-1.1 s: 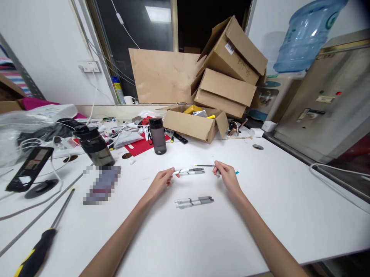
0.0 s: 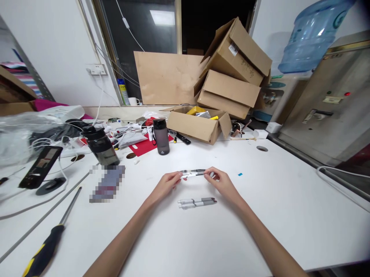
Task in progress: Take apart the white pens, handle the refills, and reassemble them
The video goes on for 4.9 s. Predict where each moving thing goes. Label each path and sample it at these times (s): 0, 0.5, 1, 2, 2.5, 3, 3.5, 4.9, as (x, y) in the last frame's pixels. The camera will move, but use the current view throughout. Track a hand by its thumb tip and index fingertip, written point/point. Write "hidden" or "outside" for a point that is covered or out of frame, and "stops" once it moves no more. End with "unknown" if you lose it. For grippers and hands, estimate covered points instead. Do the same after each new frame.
left hand: (182, 172)/(185, 182) (183, 173)/(186, 182) (182, 171)/(184, 180) (187, 175)/(186, 187) (185, 174)/(188, 183) (186, 174)/(188, 185) (187, 176)/(185, 187) (196, 183)/(196, 189)
right hand: (206, 174)/(205, 177) (208, 171)/(205, 177) (212, 167)/(213, 166) (204, 174)/(201, 178) (205, 176)/(202, 173) (206, 173)/(203, 175) (206, 174)/(203, 175) (198, 178)/(195, 177)

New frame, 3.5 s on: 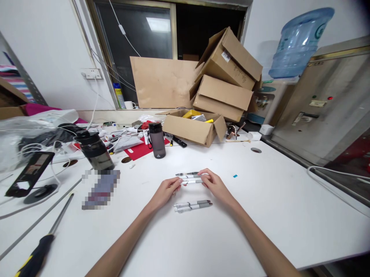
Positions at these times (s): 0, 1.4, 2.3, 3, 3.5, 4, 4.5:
white pen: (191, 182) (190, 183) (212, 170) stops
left hand: (182, 179)/(181, 191) (191, 186)/(192, 192) (181, 179)/(185, 184) stops
right hand: (202, 177)/(199, 177) (193, 181)/(190, 180) (225, 159)/(222, 163) (226, 163)/(228, 170) (226, 162)/(228, 168) stops

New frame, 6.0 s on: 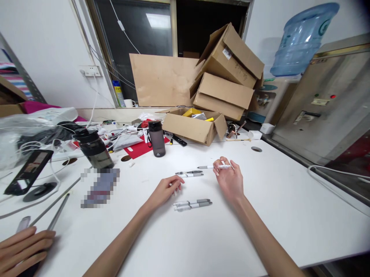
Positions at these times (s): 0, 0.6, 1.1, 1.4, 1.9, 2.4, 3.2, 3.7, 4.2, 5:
white pen: (216, 167) (196, 179) (190, 181) (189, 176) (189, 178) (189, 195) (189, 199) stops
gray pen grip tip: hidden hidden hidden hidden hidden (198, 175) (198, 175) (198, 175) (200, 172) (198, 182)
left hand: (181, 181)/(184, 185) (192, 187)/(192, 181) (189, 182)/(189, 184) (180, 175)/(179, 177) (179, 179)/(180, 180) (178, 196)/(180, 197) (178, 197)/(178, 200) (175, 181)/(176, 179) (176, 179)/(176, 174) (183, 182)/(182, 183)
right hand: (230, 160)/(224, 162) (197, 179)/(194, 181) (195, 182)/(189, 183) (203, 173)/(201, 172) (201, 177)/(200, 177) (202, 194)/(201, 197) (203, 196)/(201, 198) (208, 179)/(205, 177) (206, 174)/(205, 173) (200, 179)/(198, 189)

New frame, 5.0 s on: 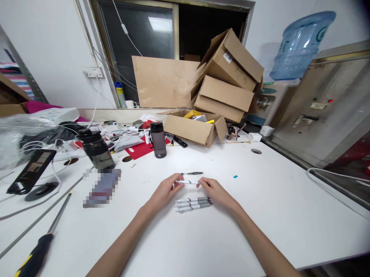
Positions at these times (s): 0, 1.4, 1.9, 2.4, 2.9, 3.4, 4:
gray pen grip tip: (199, 183) (202, 179) (202, 179) (203, 176) (209, 170) (213, 169) (208, 178)
left hand: (184, 183)/(184, 184) (181, 179)/(182, 188) (182, 179)/(181, 188) (182, 178)/(182, 190) (180, 175)/(180, 188) stops
right hand: (201, 180)/(199, 190) (200, 181)/(198, 181) (201, 178)/(198, 181) (202, 176)/(200, 175) (208, 170)/(207, 167) (210, 168)/(209, 169) (208, 169)/(207, 177)

